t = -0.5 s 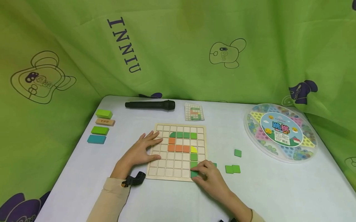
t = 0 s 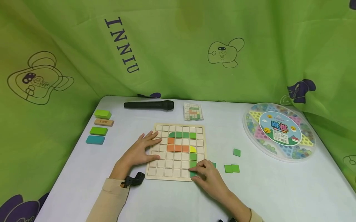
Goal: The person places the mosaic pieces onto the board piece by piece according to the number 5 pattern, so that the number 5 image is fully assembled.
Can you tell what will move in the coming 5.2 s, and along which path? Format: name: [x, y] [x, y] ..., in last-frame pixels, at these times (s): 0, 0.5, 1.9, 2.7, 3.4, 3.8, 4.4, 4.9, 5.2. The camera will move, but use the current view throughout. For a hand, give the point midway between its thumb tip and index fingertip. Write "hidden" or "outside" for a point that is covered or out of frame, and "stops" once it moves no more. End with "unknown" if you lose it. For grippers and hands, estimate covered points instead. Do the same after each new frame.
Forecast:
light green square tile: [228, 168] [228, 168] [185, 172] stops
light green square tile: [235, 168] [235, 168] [235, 168] [235, 168] [227, 168] [215, 168] [178, 173] stops
right hand: [190, 177] [219, 167] [185, 175] [191, 173] [227, 171] [214, 170] [176, 174] [174, 175] [184, 170]

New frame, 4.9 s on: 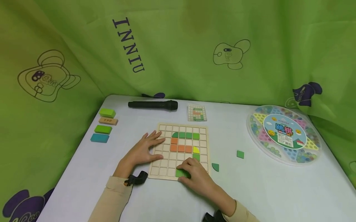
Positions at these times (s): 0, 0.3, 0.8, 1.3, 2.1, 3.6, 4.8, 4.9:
dark green quarter-circle tile: [216, 166] [216, 166] [216, 166] [201, 167] [171, 171] stops
dark green square tile: [240, 154] [240, 154] [240, 154] [240, 154] [240, 154] [240, 153] [174, 164] [172, 163]
right hand: [177, 175] [187, 171] [215, 169] [201, 170] [170, 174] [239, 153] [172, 165] [171, 165]

